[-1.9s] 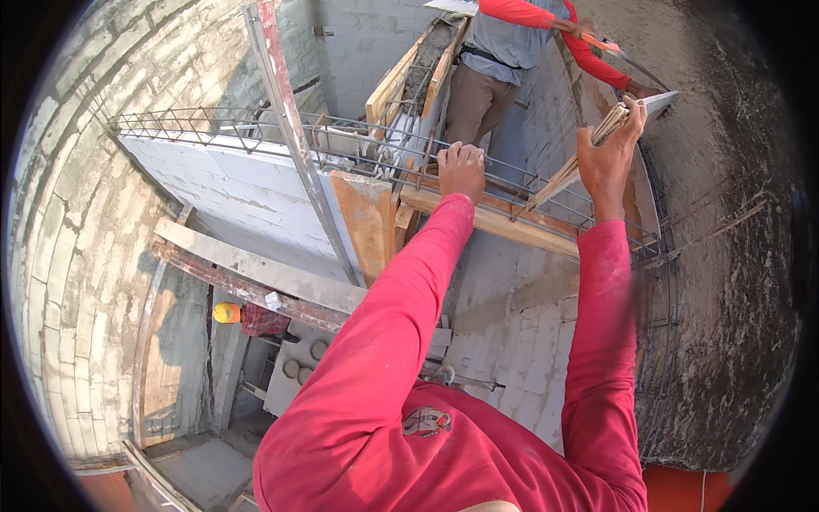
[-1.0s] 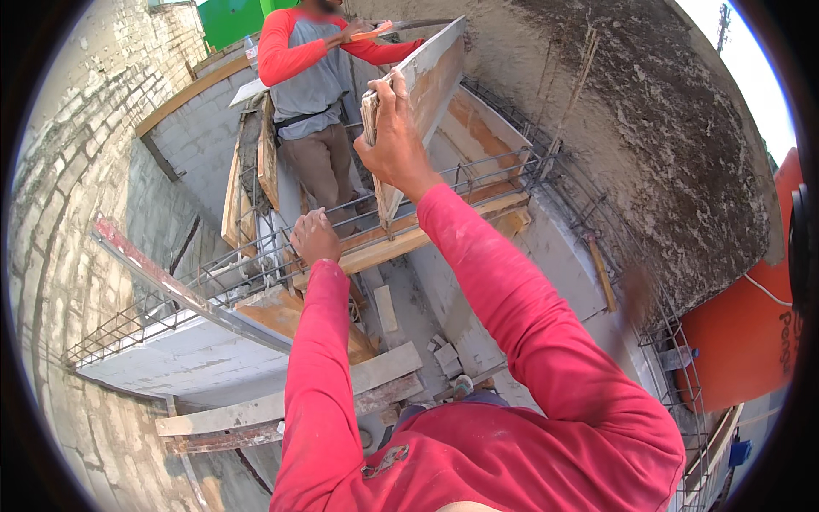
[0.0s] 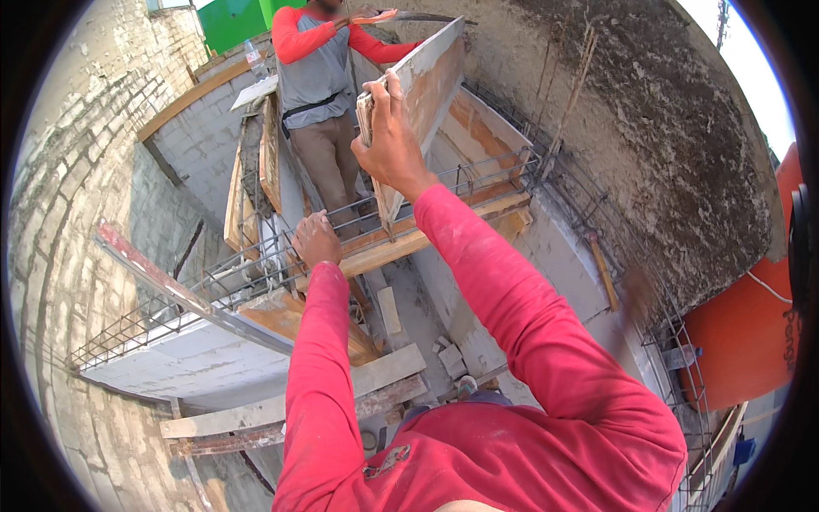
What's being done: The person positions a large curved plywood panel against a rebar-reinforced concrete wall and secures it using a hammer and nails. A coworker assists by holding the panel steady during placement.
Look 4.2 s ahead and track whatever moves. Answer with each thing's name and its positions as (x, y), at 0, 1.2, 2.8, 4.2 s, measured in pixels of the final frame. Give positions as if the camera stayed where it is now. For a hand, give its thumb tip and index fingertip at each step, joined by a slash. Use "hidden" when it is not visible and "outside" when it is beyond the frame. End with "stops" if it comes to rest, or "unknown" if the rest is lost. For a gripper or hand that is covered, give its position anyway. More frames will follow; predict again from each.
large plywood panel: (424, 102) (424, 103) (391, 131) (388, 150)
right hand: (357, 138)/(368, 85) (361, 138)/(371, 86) (370, 130)/(372, 78) (370, 122)/(380, 70)

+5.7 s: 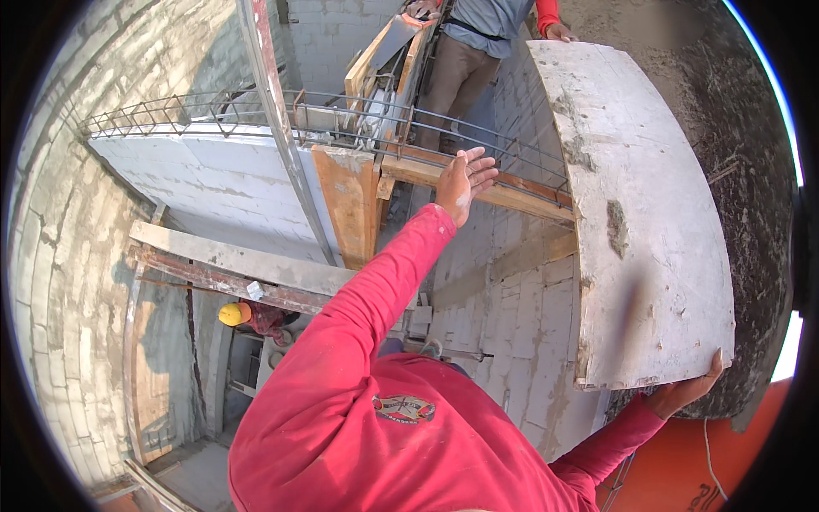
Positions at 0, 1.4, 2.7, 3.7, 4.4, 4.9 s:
large plywood panel: (646, 211) (402, 306) (413, 294) (429, 299) (495, 190) (511, 183)
left hand: (461, 151)/(480, 150) (254, 305)/(260, 290) (309, 279)/(312, 274) (299, 257)/(313, 258) (380, 135)/(372, 126) (360, 126)/(357, 121)
right hand: (718, 353)/(715, 328) (575, 289)/(591, 269) (469, 379)/(471, 330) (488, 342)/(482, 324) (606, 227)/(612, 210) (586, 190)/(588, 172)

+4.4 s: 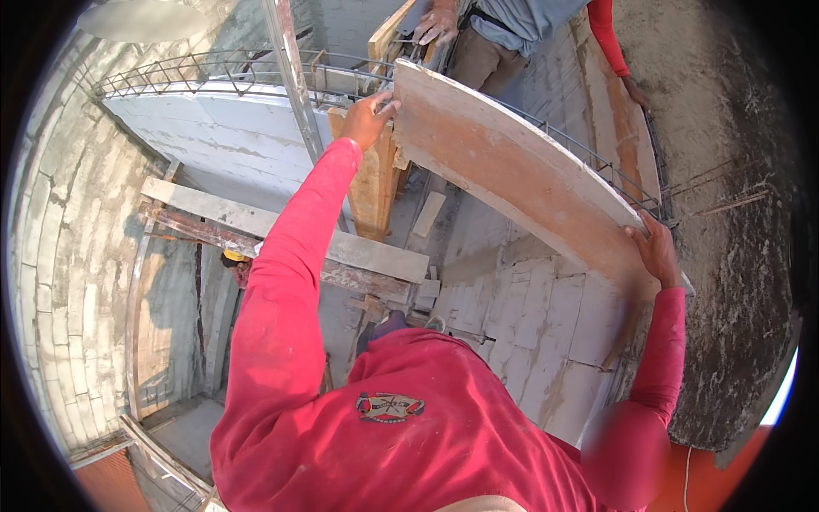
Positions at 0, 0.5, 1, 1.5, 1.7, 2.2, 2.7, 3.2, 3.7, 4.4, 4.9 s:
large plywood panel: (518, 173) (516, 162) (518, 152) (516, 155) (508, 166) (510, 149) (528, 152) (520, 145) (505, 153) (508, 157) (535, 138)
left hand: (401, 103)/(393, 92) (381, 91)/(378, 86) (373, 88)/(356, 77) (363, 87)/(350, 77) (351, 101)/(339, 91) (365, 99)/(348, 84) (370, 93)/(354, 80) (368, 96)/(354, 83) (399, 162)/(396, 168) (420, 156)/(424, 157) (453, 154)/(446, 156)
right hand: (628, 229)/(636, 213) (612, 187)/(617, 169) (599, 168)/(604, 152) (596, 174)/(601, 163) (600, 196)/(606, 187) (596, 179)/(617, 169) (619, 222)/(638, 236) (607, 218)/(610, 229) (617, 227)/(608, 236) (605, 224)/(607, 235) (606, 226)/(616, 230)

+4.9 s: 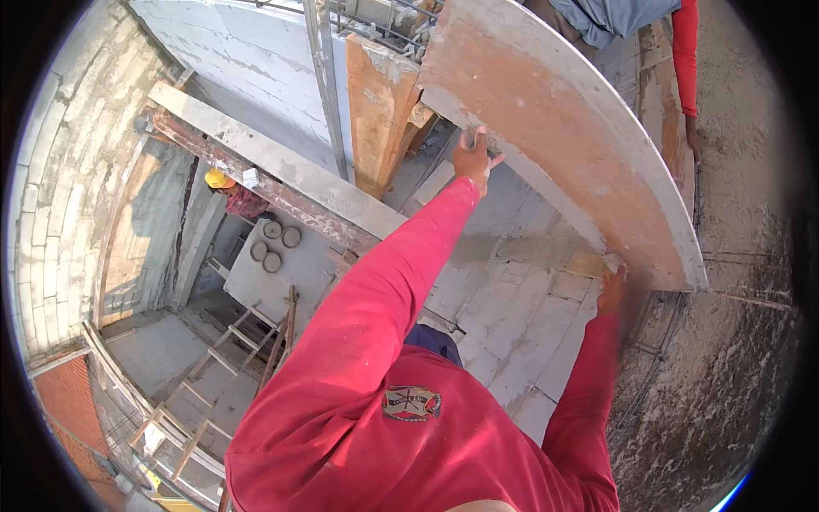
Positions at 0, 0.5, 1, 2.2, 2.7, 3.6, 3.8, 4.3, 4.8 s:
large plywood panel: (576, 141) (597, 116) (615, 111) (592, 134) (573, 147) (573, 147) (573, 147) (573, 147) (575, 160)
small bunch of nails: hidden hidden hidden hidden hidden (397, 272) (406, 269) (440, 185) hidden
left hand: (483, 127)/(473, 127) (504, 129)/(462, 122) (516, 146)/(481, 128) (423, 226)/(429, 231) (307, 277)/(322, 285) (399, 233)/(408, 254) (408, 246)/(413, 255) (420, 177)/(428, 177) (470, 132)/(473, 127)
right hand: (621, 263)/(628, 271) (611, 111)/(644, 70) (631, 110)/(669, 80) (544, 215)/(573, 186) (422, 132)/(437, 105) (395, 279)/(388, 284) (408, 271)/(401, 273) (522, 254)/(525, 246) (675, 221)/(700, 209)

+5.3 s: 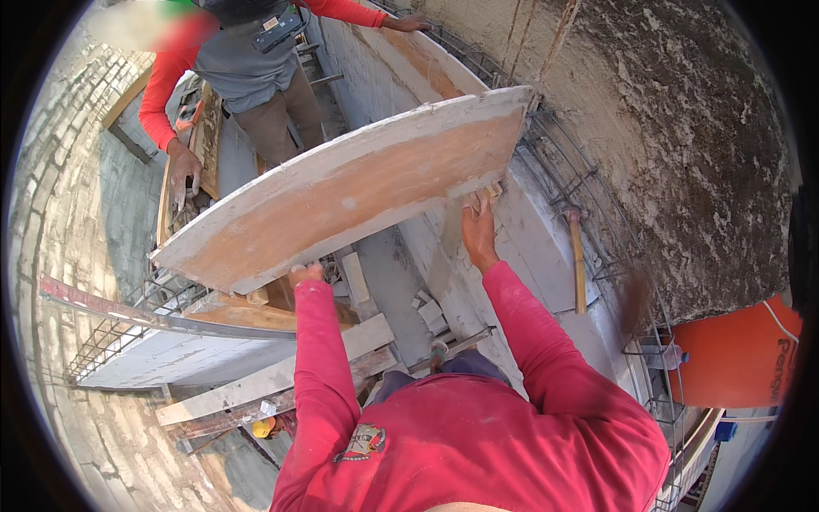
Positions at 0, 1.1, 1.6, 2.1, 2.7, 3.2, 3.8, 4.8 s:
large plywood panel: (352, 189) (348, 189) (347, 193) (343, 187) (370, 173) (357, 173) (366, 175) (356, 175)
wooden-handled claw hammer: (577, 257) (577, 257) (572, 223) (576, 238) (507, 215) (484, 210) (499, 192) (488, 189)
left hand: (313, 263)/(304, 261) (328, 260)/(324, 259) (328, 259)/(323, 255) (334, 227)/(341, 221) (349, 169)/(321, 148) (349, 171)/(319, 155) (343, 176)/(313, 158) (350, 163)/(322, 145)
right hand: (466, 205)/(479, 189) (488, 157)/(493, 158) (567, 238)/(578, 219) (572, 257)/(583, 247) (506, 225)/(515, 212) (486, 227)/(496, 219) (495, 198)/(504, 189) (485, 197)/(499, 194)

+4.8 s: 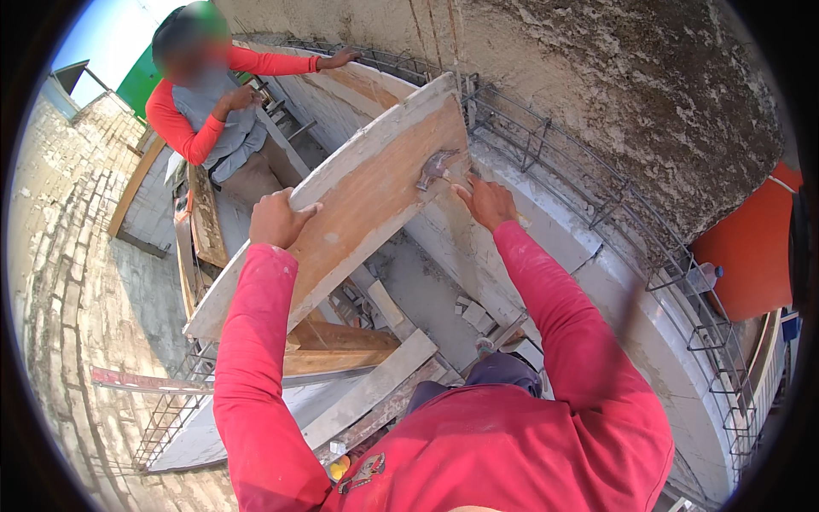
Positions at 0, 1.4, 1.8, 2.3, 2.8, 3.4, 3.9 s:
large plywood panel: (339, 211) (331, 220) (334, 219) (323, 231) stops
wooden-handled claw hammer: (456, 180) (469, 172) (516, 213) (529, 267) (474, 344) (440, 341) (475, 239)
small bunch of nails: hidden hidden hidden (402, 277) (428, 347) (417, 371) hidden
left hand: (321, 204)/(295, 197) (325, 204)/(296, 198) (322, 204)/(295, 198) (415, 269)/(419, 256) (433, 357)/(432, 346) (426, 366)/(428, 360) (417, 264)/(421, 255)
right hand: (456, 189)/(471, 181) (468, 186)/(478, 183) (520, 222)/(531, 211) (531, 276)/(540, 256) (497, 343)/(490, 323) (434, 353)/(438, 348) (468, 242)/(471, 240)

